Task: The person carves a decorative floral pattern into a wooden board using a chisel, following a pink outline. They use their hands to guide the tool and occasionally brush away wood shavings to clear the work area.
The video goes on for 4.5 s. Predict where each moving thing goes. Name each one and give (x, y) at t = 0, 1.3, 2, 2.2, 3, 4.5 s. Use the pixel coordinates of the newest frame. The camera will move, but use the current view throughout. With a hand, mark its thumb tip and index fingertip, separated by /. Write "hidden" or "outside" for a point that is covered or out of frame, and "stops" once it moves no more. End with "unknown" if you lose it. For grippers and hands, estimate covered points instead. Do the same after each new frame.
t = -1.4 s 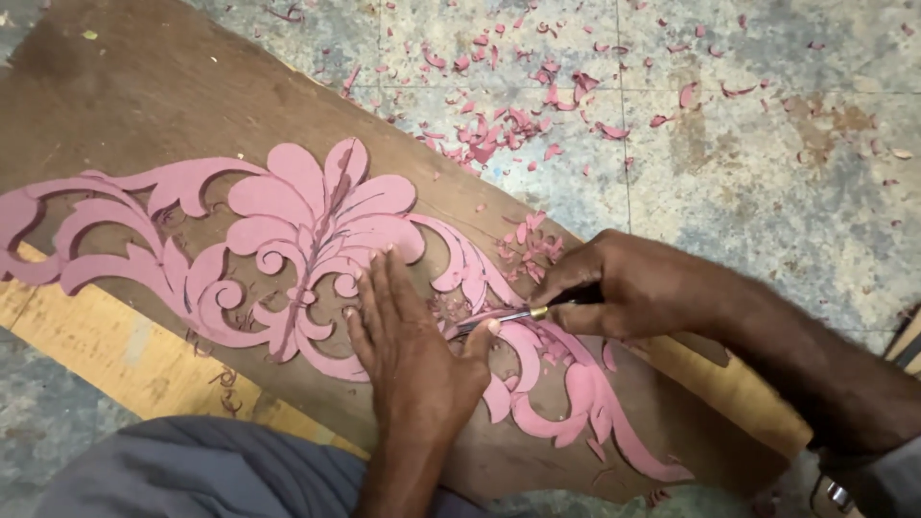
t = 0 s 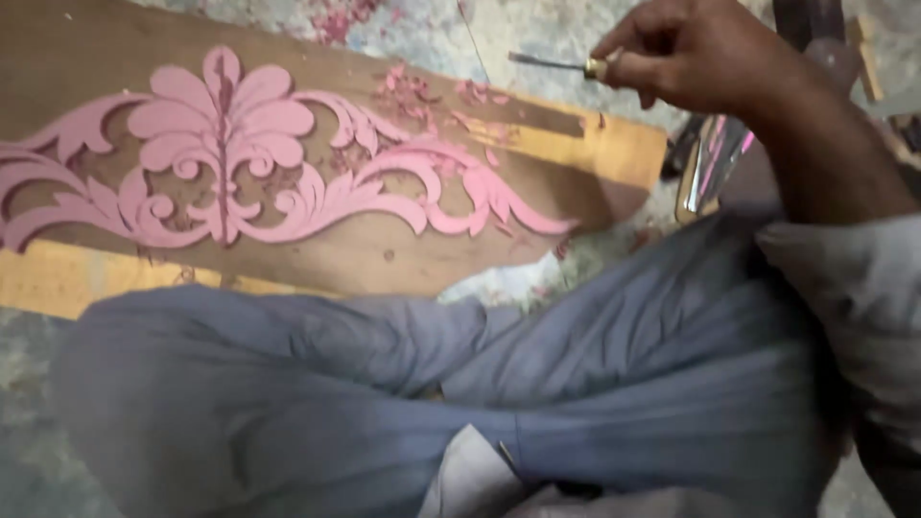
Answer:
pink floral carving: (223, 161) (223, 161) (214, 185) (209, 177) (172, 177) (287, 160)
brown and yellow plywood board: (245, 158) (224, 179) (241, 175) (234, 173) (205, 186) (240, 171)
narrow chisel with brass ferrule: (593, 68) (555, 121) (489, 109) (488, 98) (502, 35) outside
left hand: (193, 248)/(68, 194) (480, 329)/(469, 290) (519, 291)/(525, 260) (520, 286)/(526, 254) (439, 198)/(392, 148) (369, 223)/(356, 176)
right hand: (606, 74)/(599, 64) (558, 148)/(568, 137) (491, 130)/(501, 130) (489, 120)/(498, 124) (495, 55)/(506, 64) outside

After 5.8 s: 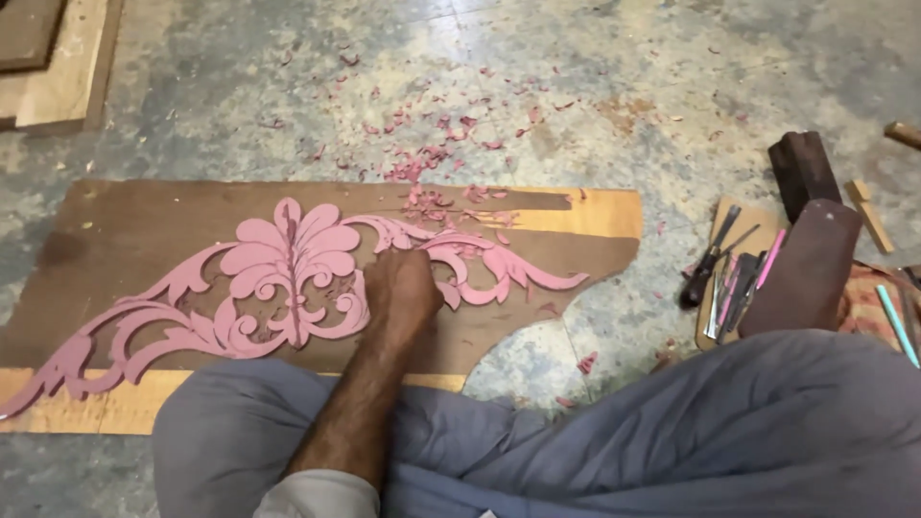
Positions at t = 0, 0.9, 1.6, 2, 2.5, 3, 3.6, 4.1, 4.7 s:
pink floral carving: (294, 282) (285, 252) (291, 246) (291, 250) (296, 256) (295, 244) (294, 245) stops
wide steel gouge with dark handle: hidden (493, 299) (476, 305) (473, 304) (466, 291) (482, 302) (478, 302) (476, 303) (475, 294)
left hand: (426, 288)/(421, 276) (446, 272)/(410, 232) (464, 292)/(412, 223) (462, 287)/(408, 224) (458, 281)/(414, 229) (445, 278)/(413, 236) (463, 292)/(410, 230) (462, 297)/(408, 230) (460, 281)/(405, 224)
right hand: (855, 286)/(850, 289) (494, 305)/(501, 299) (477, 319)/(473, 290) (487, 327)/(478, 296) (488, 317)/(471, 284) (484, 313)/(482, 276) (477, 314)/(473, 286) (484, 322)/(477, 296) (489, 304)/(480, 283)

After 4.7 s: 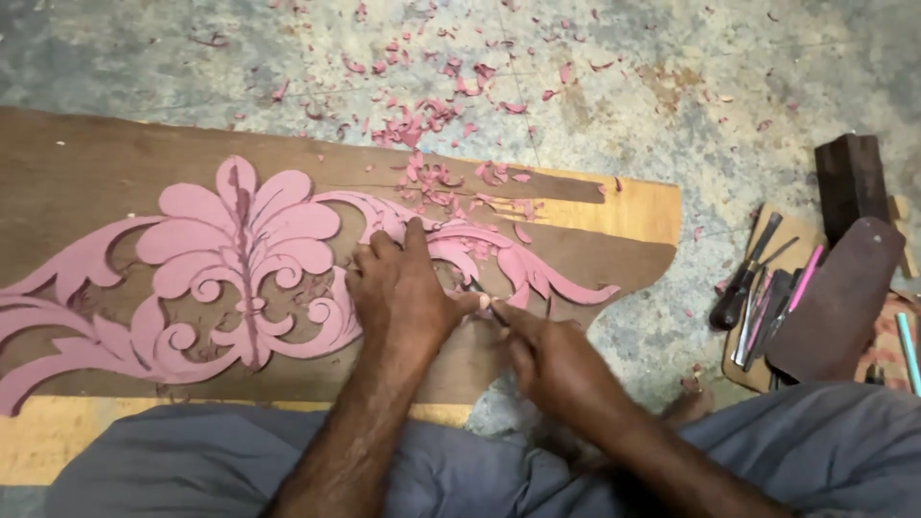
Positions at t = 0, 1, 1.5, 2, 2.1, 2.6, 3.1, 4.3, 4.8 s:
pink floral carving: (246, 273) (242, 282) (242, 282) (242, 282) (242, 282) (232, 309) (244, 276) (244, 276) (232, 299)
wide steel gouge with dark handle: (498, 321) (505, 371) (501, 365) (491, 342) (488, 333) (538, 317) (500, 356) (489, 341) (491, 338)
left hand: (479, 302)/(410, 218) (481, 345)/(477, 368) (476, 340)/(475, 363) (476, 322)/(470, 337) (476, 318)/(467, 329) (476, 302)/(447, 296) (448, 285)/(410, 240) (469, 317)/(411, 232) (474, 309)/(412, 238)
right hand: (516, 339)/(504, 305) (503, 403)/(493, 339) (498, 391)/(492, 340) (497, 371)/(488, 322) (496, 364)/(487, 318) (532, 346)/(531, 302) (501, 383)/(493, 331) (496, 374)/(488, 331) (499, 367)/(493, 319)

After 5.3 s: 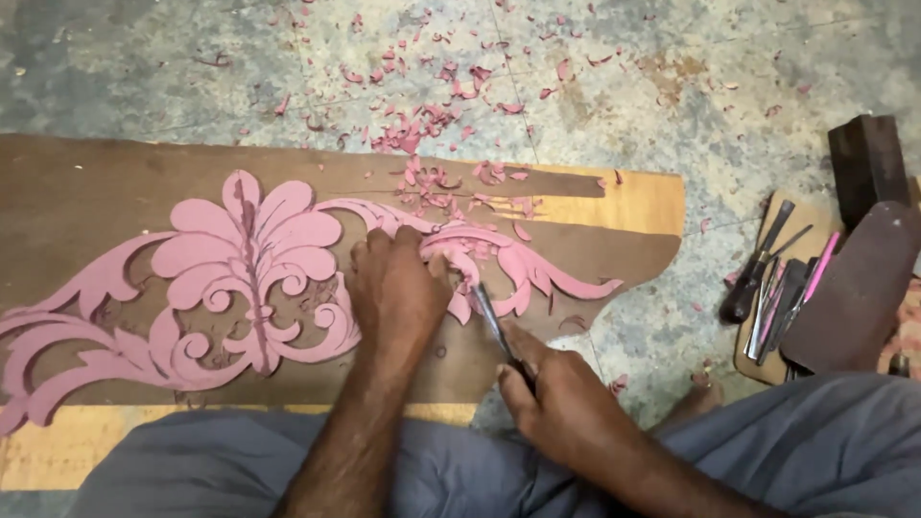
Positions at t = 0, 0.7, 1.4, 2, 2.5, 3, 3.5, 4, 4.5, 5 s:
wide steel gouge with dark handle: (504, 342) (490, 335) (488, 324) (528, 329) (493, 328) (493, 326) (493, 325) (489, 320) (498, 332) (491, 324)
left hand: (450, 265)/(413, 237) (463, 307)/(409, 244) (467, 299)/(407, 236) (461, 271)/(414, 240) (476, 308)/(412, 238) stops
right hand: (505, 373)/(497, 319) (492, 368)/(488, 317) (502, 357)/(492, 309) (521, 355)/(517, 303) (504, 367)/(496, 311) (504, 359)/(494, 320) (500, 355)/(489, 319) (508, 355)/(496, 310) (503, 364)/(497, 317) (500, 356)/(490, 310)

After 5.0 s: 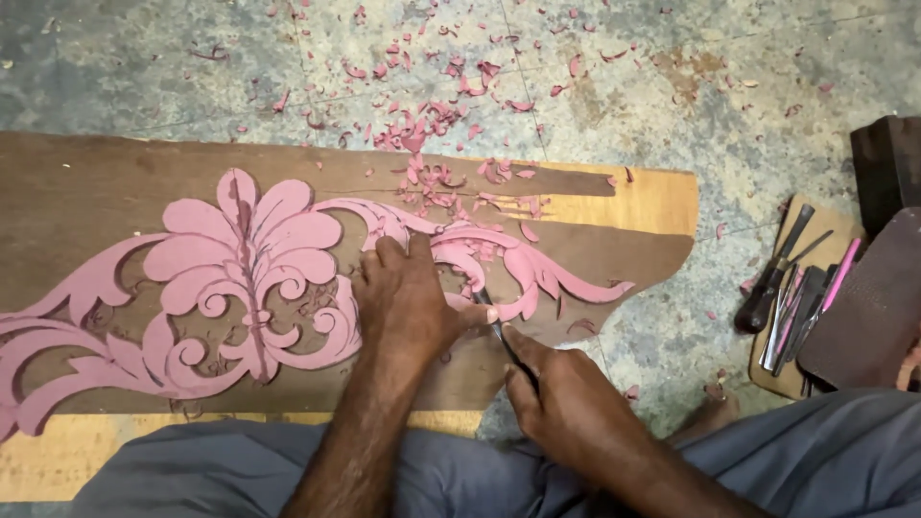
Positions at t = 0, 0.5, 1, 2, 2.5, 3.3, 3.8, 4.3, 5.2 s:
pink floral carving: (250, 286) (246, 291) (253, 285) (254, 287) (254, 288) (252, 310) (252, 310) (252, 310) (268, 292)
wide steel gouge with dark handle: (504, 338) (497, 332) (510, 343) (504, 325) (550, 305) (619, 268) (606, 273) (587, 308) (541, 331)
left hand: (486, 316)/(419, 239) (483, 313)/(415, 242) (493, 317)/(425, 232) (490, 306)/(420, 232) (479, 289)/(425, 237) (650, 467)/(636, 467) (694, 456)/(671, 449) (648, 484)/(618, 470) (520, 310)/(424, 243)
right hand: (514, 374)/(503, 322) (510, 370)/(500, 318) (519, 381)/(512, 323) (514, 362)/(506, 313) (549, 331)/(542, 288) (630, 284)/(624, 255) (619, 288)/(606, 263) (592, 321)/(582, 303) (558, 359)/(550, 326)

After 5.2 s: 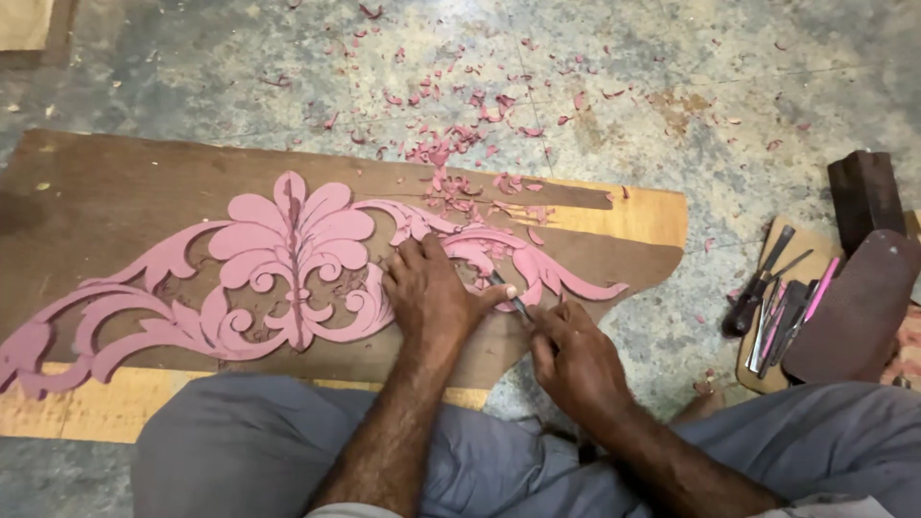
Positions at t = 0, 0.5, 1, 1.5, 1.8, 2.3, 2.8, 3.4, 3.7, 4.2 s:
wide steel gouge with dark handle: (524, 314) (519, 309) (521, 304) (524, 302) (521, 301) (504, 266) (520, 291) (514, 298) (505, 283) (522, 285)
left hand: (507, 296)/(426, 237) (499, 292)/(430, 244) (499, 287)/(427, 242) (499, 285)/(430, 240) (498, 284)/(427, 239) (492, 270)/(430, 239) (454, 249)/(415, 224) (494, 279)/(419, 224) (481, 263)/(423, 237) (466, 265)/(424, 237)
right hand: (538, 337)/(531, 310) (533, 334)/(528, 313) (536, 329)/(528, 306) (539, 327)/(528, 305) (538, 329)/(527, 304) (525, 290)/(517, 268) (536, 309)/(528, 288) (531, 320)/(521, 302) (522, 302)/(510, 280) (532, 301)/(527, 281)

